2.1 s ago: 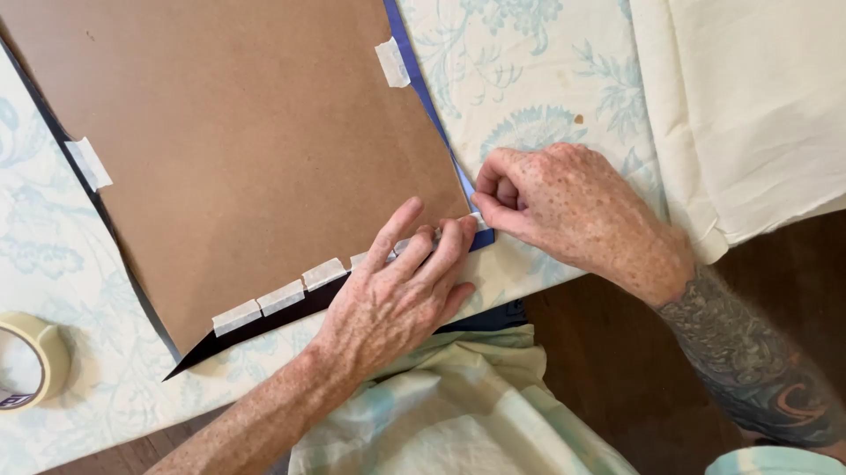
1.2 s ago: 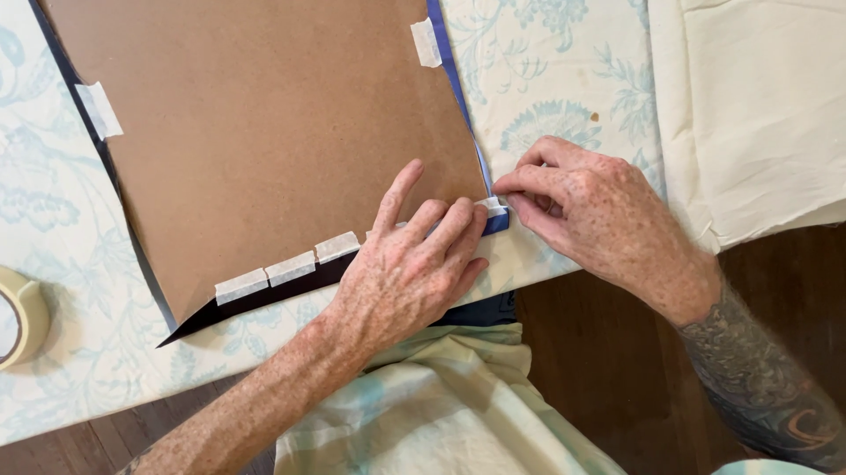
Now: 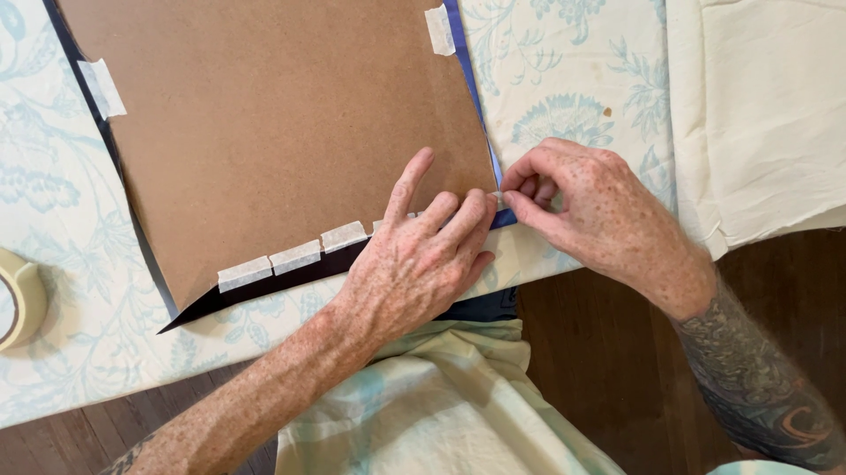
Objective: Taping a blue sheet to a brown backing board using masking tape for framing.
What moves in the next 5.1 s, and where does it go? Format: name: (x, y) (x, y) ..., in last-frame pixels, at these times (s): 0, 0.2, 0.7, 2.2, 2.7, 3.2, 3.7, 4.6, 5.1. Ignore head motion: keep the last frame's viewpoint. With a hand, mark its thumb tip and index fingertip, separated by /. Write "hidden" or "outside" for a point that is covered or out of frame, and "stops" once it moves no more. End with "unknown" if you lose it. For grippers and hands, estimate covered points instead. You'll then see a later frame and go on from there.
left hand: (487, 245)/(490, 189) (486, 245)/(493, 189) (485, 230)/(483, 204) (480, 226)/(499, 188) (485, 228)/(498, 190) (479, 223)/(496, 189) (484, 225)/(504, 193) (461, 184)/(491, 175) (481, 199)/(489, 184)
right hand: (509, 197)/(511, 195) (506, 198)/(509, 195) (506, 201)/(513, 194) (512, 196)/(515, 194) (519, 197)/(520, 194) (523, 196)/(524, 198) (546, 202)/(551, 192) (551, 169)/(559, 145) (539, 169)/(519, 194)

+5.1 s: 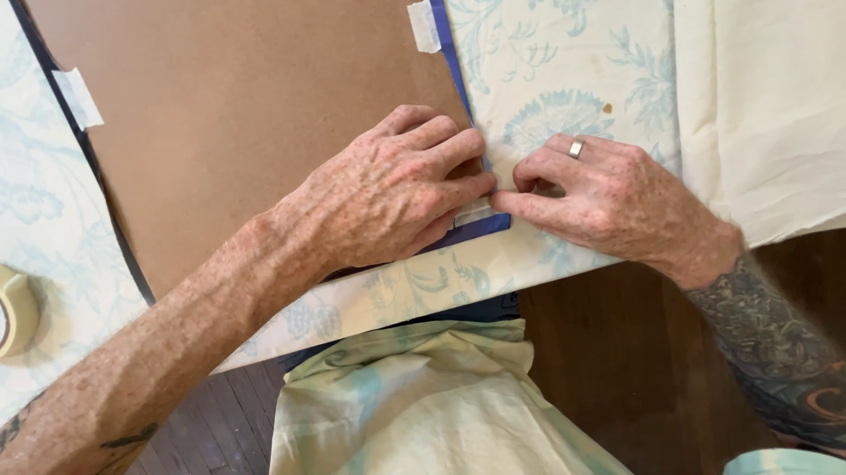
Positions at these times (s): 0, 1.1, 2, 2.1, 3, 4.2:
left hand: (469, 200)/(478, 184) (466, 191)/(480, 181) (464, 244)/(474, 180) (461, 250)/(475, 178) (494, 177)/(488, 172) (415, 260)/(424, 231)
right hand: (532, 167)/(510, 194) (530, 165)/(507, 193) (524, 174)/(508, 189) (528, 169)/(505, 186) (533, 234)/(531, 218) (547, 223)/(512, 198)

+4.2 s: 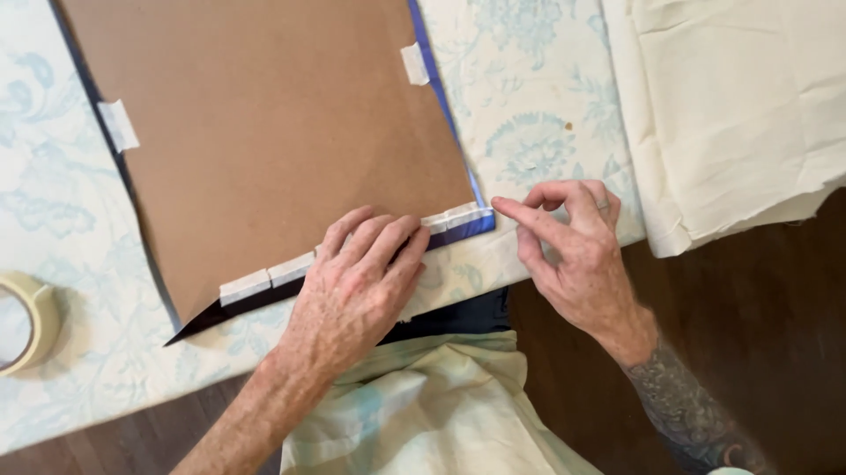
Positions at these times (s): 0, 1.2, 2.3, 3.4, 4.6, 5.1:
left hand: (416, 257)/(424, 230) (443, 283)/(439, 247) (465, 278)/(457, 225) (489, 300)/(463, 223) (239, 340)/(200, 321) (80, 344)/(21, 310)
right hand: (526, 222)/(496, 200) (495, 220)/(504, 221) (488, 220)/(486, 216) (492, 218)/(492, 197) (480, 244)/(463, 229) (69, 321)/outside

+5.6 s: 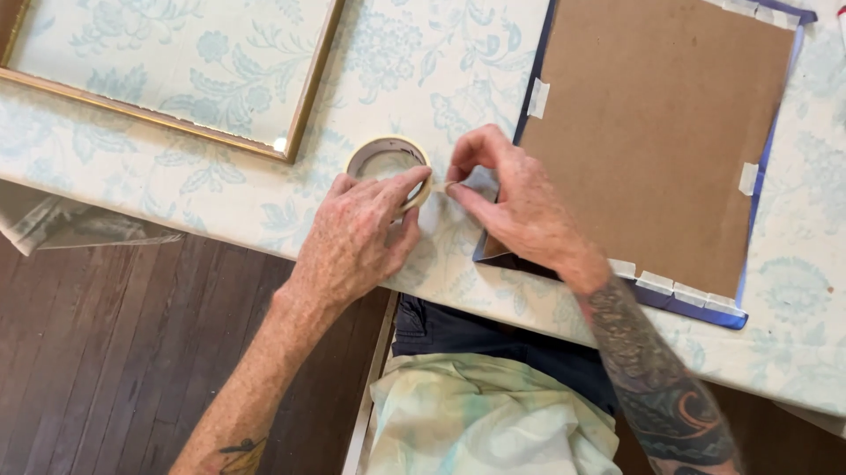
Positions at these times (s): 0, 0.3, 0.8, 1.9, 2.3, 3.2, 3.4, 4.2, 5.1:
roll of masking tape: (389, 175) (400, 184) (409, 189) (425, 182) (418, 179) (378, 152) (362, 148) stops
short strip of masking tape: hidden hidden hidden (490, 190) (496, 195) (601, 235) (607, 269) (589, 257) (522, 243)
left hand: (413, 212)/(435, 170) (434, 211)/(457, 179) (441, 217)/(459, 180) (464, 187)/(465, 183) (466, 187)/(474, 184) (432, 168)/(433, 158) (418, 170)/(426, 121) (487, 259)/(482, 252) (481, 241)/(471, 245)
right hand: (448, 196)/(450, 167) (478, 211)/(476, 187) (464, 207)/(470, 181) (467, 189)/(474, 183) (472, 193)/(483, 173) (574, 241)/(598, 222) (578, 271)/(594, 221) (584, 260)/(589, 252) (522, 244)/(523, 240)

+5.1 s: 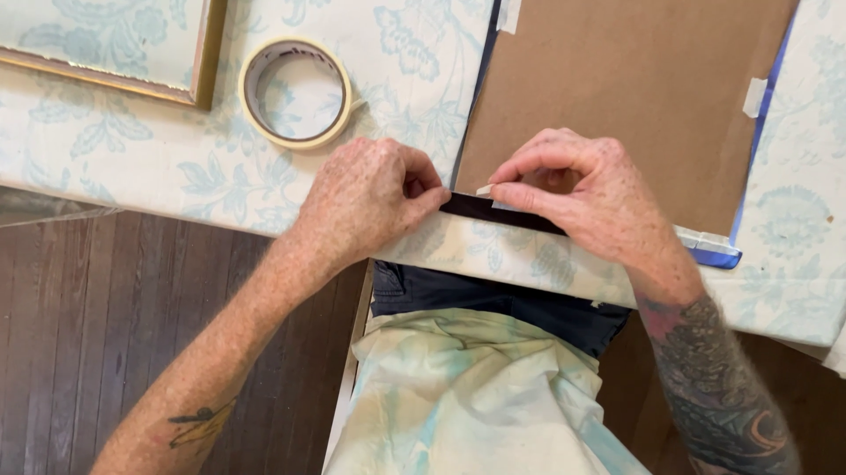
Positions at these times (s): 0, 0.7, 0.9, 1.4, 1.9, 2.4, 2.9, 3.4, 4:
short strip of masking tape: (490, 191) (475, 200) (470, 200) (465, 199) (462, 197) stops
right hand: (491, 193)/(491, 188) (475, 200)/(480, 189) (466, 198)/(475, 189) stops

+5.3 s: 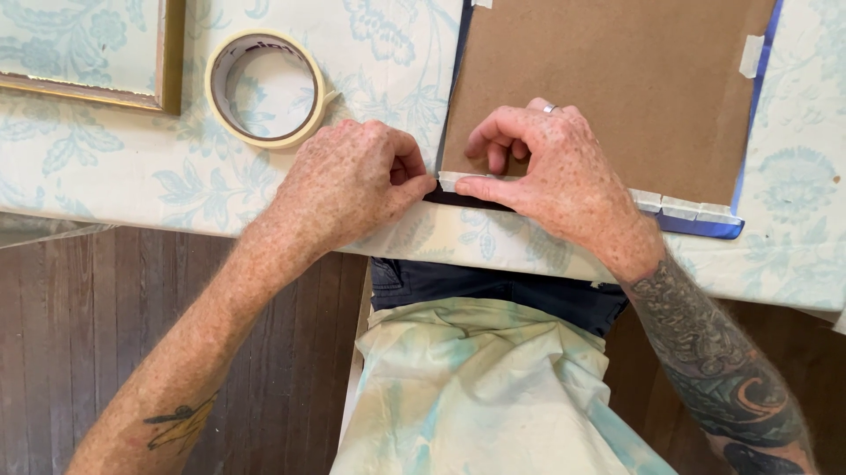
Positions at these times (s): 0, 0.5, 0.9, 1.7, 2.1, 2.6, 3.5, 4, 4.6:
left hand: (430, 178)/(414, 190) (430, 177)/(416, 187) (431, 179)/(417, 188) (460, 190)/(445, 190) (462, 191)/(455, 182) (458, 189)/(447, 194) (447, 168)/(437, 173) (435, 162)/(436, 167) (437, 167)/(439, 167)
right hand: (458, 189)/(471, 162) (468, 191)/(477, 165) (464, 181)/(471, 160) (480, 188)/(470, 174) (476, 193)/(485, 190) (472, 193)/(488, 187) (464, 191)/(497, 179) (462, 190)/(500, 177) (458, 190)/(506, 174)

